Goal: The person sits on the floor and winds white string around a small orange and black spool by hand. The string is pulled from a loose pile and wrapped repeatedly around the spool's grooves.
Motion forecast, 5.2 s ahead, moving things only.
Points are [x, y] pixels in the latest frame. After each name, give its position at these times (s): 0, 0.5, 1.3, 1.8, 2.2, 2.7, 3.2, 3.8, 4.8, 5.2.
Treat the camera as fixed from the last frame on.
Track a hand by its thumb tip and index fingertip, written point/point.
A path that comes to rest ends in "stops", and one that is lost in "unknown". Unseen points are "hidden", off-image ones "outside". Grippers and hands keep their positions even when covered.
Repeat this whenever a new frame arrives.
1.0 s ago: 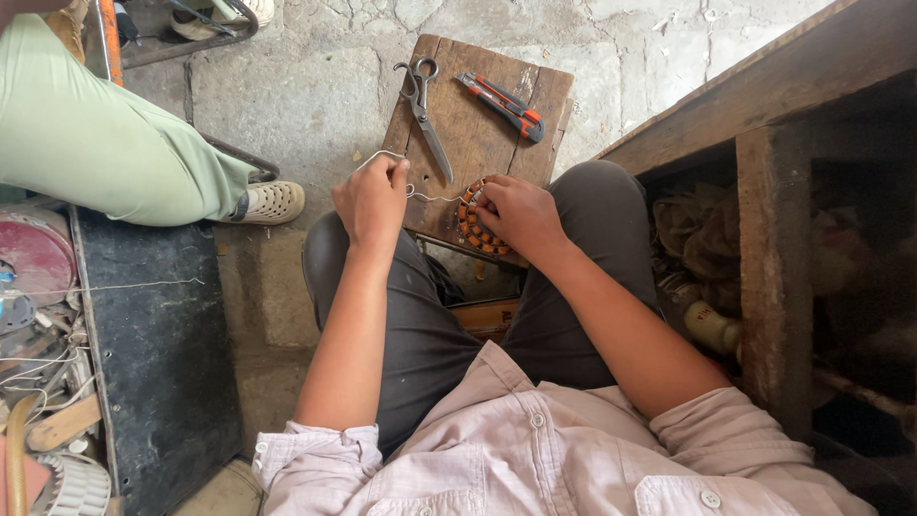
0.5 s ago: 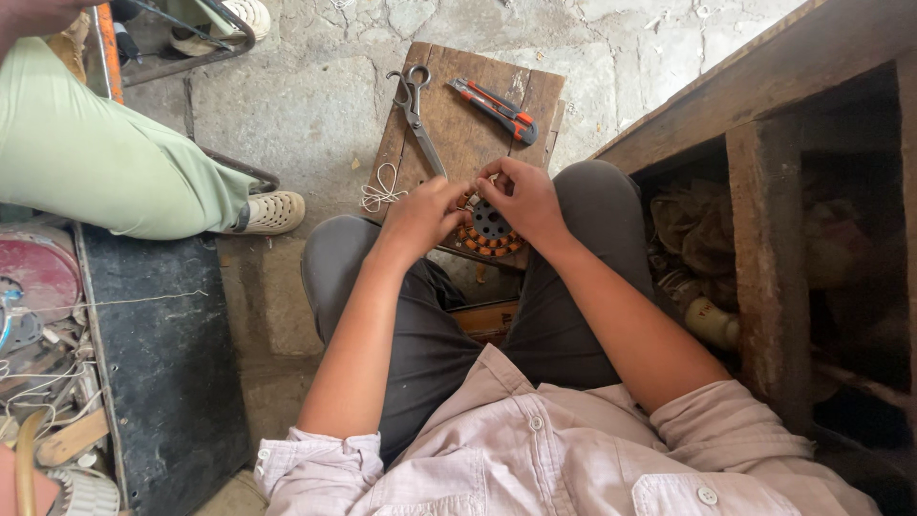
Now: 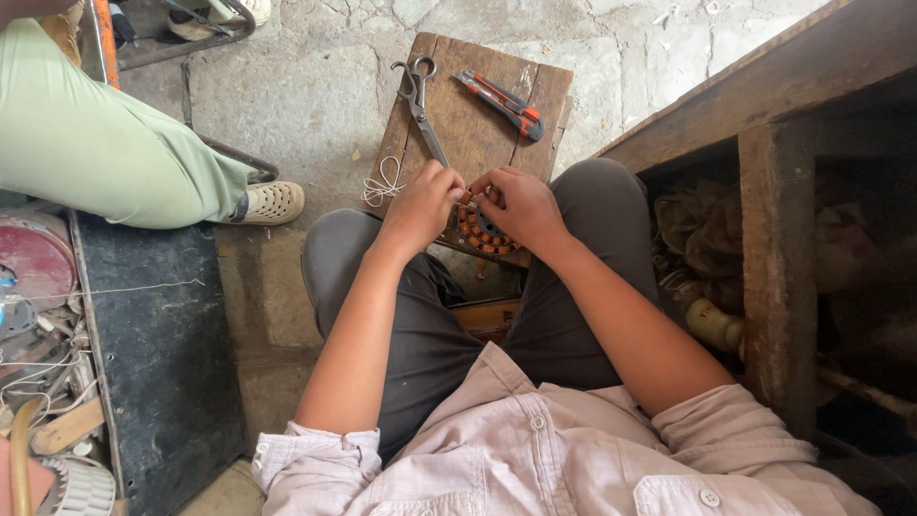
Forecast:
white string: [390, 183] [392, 187] [392, 188] [398, 180] [408, 178] [407, 176] [437, 193] [444, 200] [432, 187] [446, 200]
left hand: [460, 190]/[456, 188] [464, 224]/[469, 200] [465, 203]/[465, 199] [266, 134]/[315, 134] [351, 126]/[290, 123] [279, 127]/[295, 134] [417, 156]/[424, 159] [436, 160]/[441, 161] [252, 144]/[238, 151] [441, 165]/[418, 142]
right hand: [479, 201]/[479, 191] [473, 205]/[482, 212] [484, 165]/[479, 208] [563, 117]/[536, 170] [477, 174]/[470, 192] [549, 125]/[537, 150] [500, 152]/[501, 181] [506, 148]/[502, 179] [497, 154]/[497, 184] [487, 161]/[474, 189]

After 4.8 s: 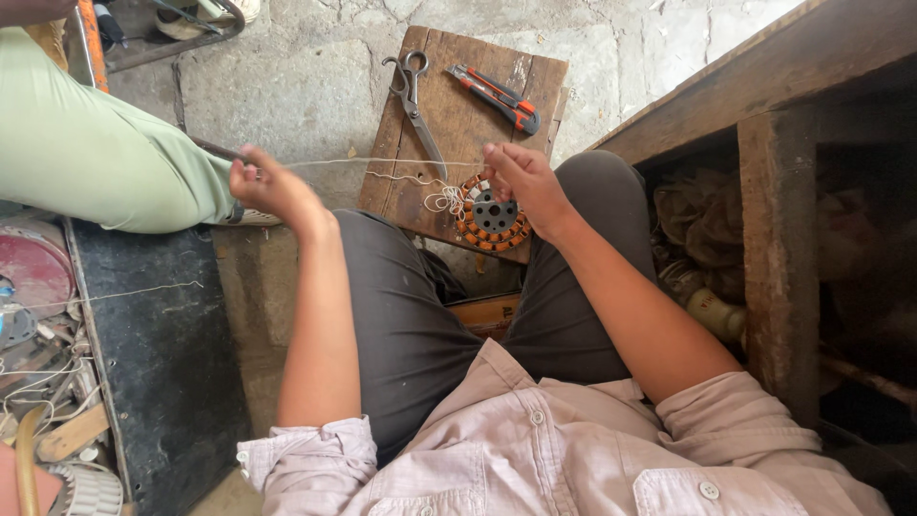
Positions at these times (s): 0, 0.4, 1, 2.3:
white string: [427, 183] [441, 196] [454, 193] [459, 196]
left hand: [244, 145]/[231, 152] [435, 161]/[412, 139] [459, 179]/[457, 165] [456, 190]/[470, 173]
right hand: [491, 148]/[492, 179] [481, 156]/[469, 184] [481, 156]/[457, 187] [496, 144]/[482, 187]

